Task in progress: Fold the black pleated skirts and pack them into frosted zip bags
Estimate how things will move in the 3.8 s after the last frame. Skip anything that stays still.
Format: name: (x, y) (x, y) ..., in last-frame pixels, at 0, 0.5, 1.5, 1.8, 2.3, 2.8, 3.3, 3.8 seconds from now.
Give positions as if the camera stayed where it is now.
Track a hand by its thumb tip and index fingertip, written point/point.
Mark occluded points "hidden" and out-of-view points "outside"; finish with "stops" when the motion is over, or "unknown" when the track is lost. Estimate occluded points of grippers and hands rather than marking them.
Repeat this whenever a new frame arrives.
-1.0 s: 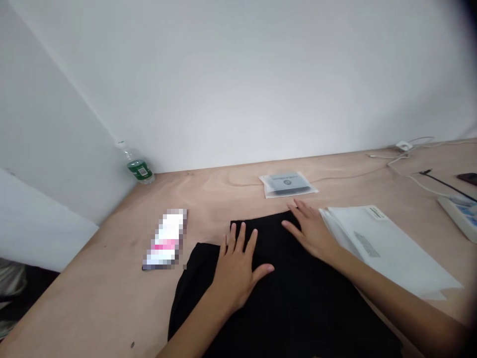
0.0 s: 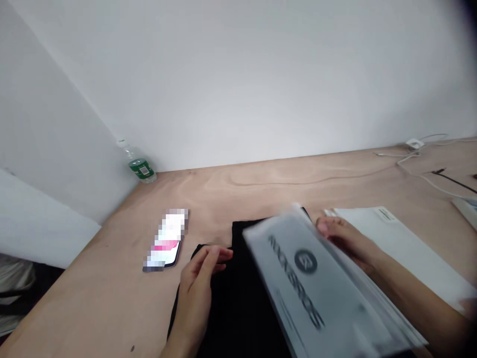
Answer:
frosted ROCKBROS zip bag: (297, 218) (311, 325) (291, 247) (291, 249) (293, 243) (286, 246) (300, 250) (380, 235)
black skirt: (297, 219) (309, 331) (292, 254) (293, 258) (291, 254) (286, 256) (260, 251) (239, 255)
left hand: (225, 249)/(236, 255) (269, 261)/(262, 282) (234, 275)/(231, 266) (241, 256)/(237, 243) (240, 265)/(245, 259) (249, 251)/(242, 235) (257, 249)/(252, 235) (232, 275)/(257, 265)

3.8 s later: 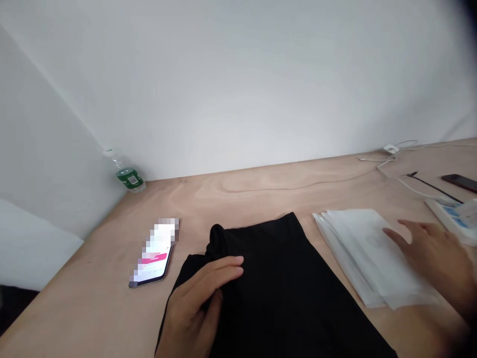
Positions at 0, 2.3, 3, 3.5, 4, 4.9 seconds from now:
black skirt: (227, 265) (270, 293) (267, 276) (272, 278) (264, 299) (260, 295)
left hand: (219, 285)/(244, 273) (220, 305)/(230, 279) (231, 227)/(227, 222) (204, 308)/(210, 301) unknown
right hand: (385, 231)/(385, 220) (312, 244)/(307, 222) (298, 215)/(301, 210) (339, 283)/(338, 277) (325, 325)/(309, 287) (266, 245)/(265, 226)

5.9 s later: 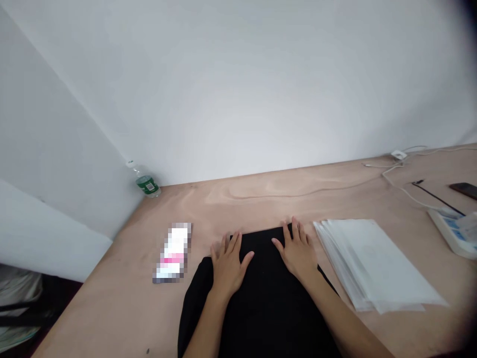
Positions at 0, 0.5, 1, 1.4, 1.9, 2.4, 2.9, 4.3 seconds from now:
black skirt: (262, 293) (265, 294) (268, 295) (269, 292) (264, 284) (259, 284) (259, 284) (263, 281)
left hand: (251, 251)/(241, 233) (237, 241)/(225, 236) (240, 242)/(235, 237) (243, 241)/(240, 243) (245, 237)/(232, 222) (235, 276)/(233, 250) (230, 317)/(224, 275) (233, 225)/(230, 221)
right hand: (275, 239)/(284, 222) (287, 232)/(297, 233) (286, 245)/(287, 237) (293, 238)/(293, 227) (286, 234)/(292, 216) (268, 261)/(274, 238) (278, 291)/(277, 257) (290, 220)/(289, 216)

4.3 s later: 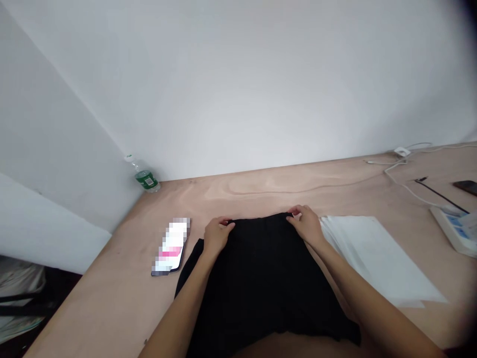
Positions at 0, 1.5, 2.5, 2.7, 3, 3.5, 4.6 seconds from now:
black skirt: (261, 276) (261, 281) (256, 273) (256, 275) (258, 274) (256, 278) (257, 264)
left hand: (231, 221)/(229, 217) (195, 356)/(200, 357) (196, 273)/(188, 258) (201, 266)/(193, 256) (204, 263)/(195, 260) (179, 292)/(176, 292) (243, 274)/(223, 256)
right hand: (289, 216)/(289, 212) (357, 341)/(346, 336) (321, 264)/(321, 249) (319, 264)/(319, 249) (245, 313)/(236, 284) (223, 301)/(228, 268) (269, 263)/(265, 263)

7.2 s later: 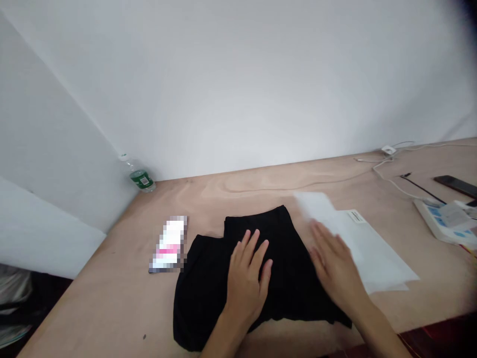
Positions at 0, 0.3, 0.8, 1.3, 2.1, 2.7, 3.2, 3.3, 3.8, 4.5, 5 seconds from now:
frosted ROCKBROS zip bag: (320, 214) (258, 232) (228, 224) (226, 222) (253, 230) (261, 246) (259, 253) (260, 254) (258, 257) (257, 259) (258, 268)
black skirt: (260, 255) (255, 268) (260, 263) (264, 261) (268, 252) (264, 255) (261, 257) (261, 257) (259, 260) (258, 261) (258, 270)
left hand: (266, 262)/(270, 241) (240, 258)/(250, 249) (217, 251)/(225, 235) (220, 249)/(225, 233) (252, 273)/(271, 246) (248, 289)/(276, 270) (250, 280)/(251, 279) (251, 278)/(255, 274) (235, 290)/(242, 289) (213, 292)/(223, 292) (209, 299)/(217, 293)
right hand: (313, 248)/(308, 226) (278, 264)/(253, 248) (269, 251)/(276, 243) (272, 260)/(273, 244) (271, 245)/(265, 238) unknown

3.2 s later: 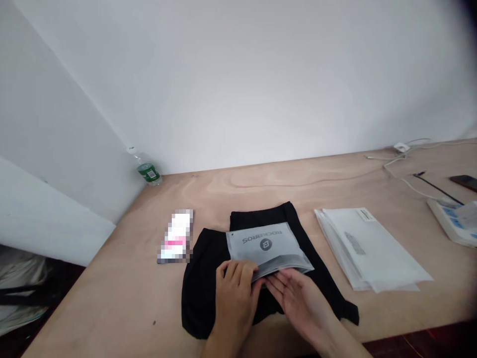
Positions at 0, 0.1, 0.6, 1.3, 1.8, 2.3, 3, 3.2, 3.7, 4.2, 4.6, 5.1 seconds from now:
frosted ROCKBROS zip bag: (268, 249) (269, 249) (266, 252) (266, 254) (266, 263) (263, 260) (265, 256) (276, 227) (289, 193) stops
black skirt: (269, 253) (270, 252) (267, 255) (266, 256) (266, 265) (263, 262) (265, 258) (280, 229) (290, 193) stops
black skirt: (262, 218) (262, 218) (262, 218) (262, 218) (262, 218) (262, 218) (262, 218) (262, 218) (262, 218) (264, 264) (264, 260) (266, 259)
left hand: (258, 275)/(259, 273) (259, 272)/(263, 269) (242, 283)/(249, 283) (222, 285)/(231, 285) (217, 291)/(225, 286) (278, 277)/(261, 240) (229, 257)/(231, 237) (224, 251)/(228, 237) (236, 255)/(238, 244) (233, 211)/(228, 207) (230, 223)/(233, 222) (230, 243)/(239, 237)
right hand: (280, 269)/(276, 264) (287, 287)/(279, 272) (253, 264)/(251, 238) (253, 287)/(236, 288) (310, 292)/(299, 282) (261, 274)/(258, 243) (278, 277)/(272, 279) (298, 211)/(297, 211) (302, 199)/(302, 203) (284, 207)/(284, 202) (297, 217)/(297, 217) (299, 227)/(296, 214)

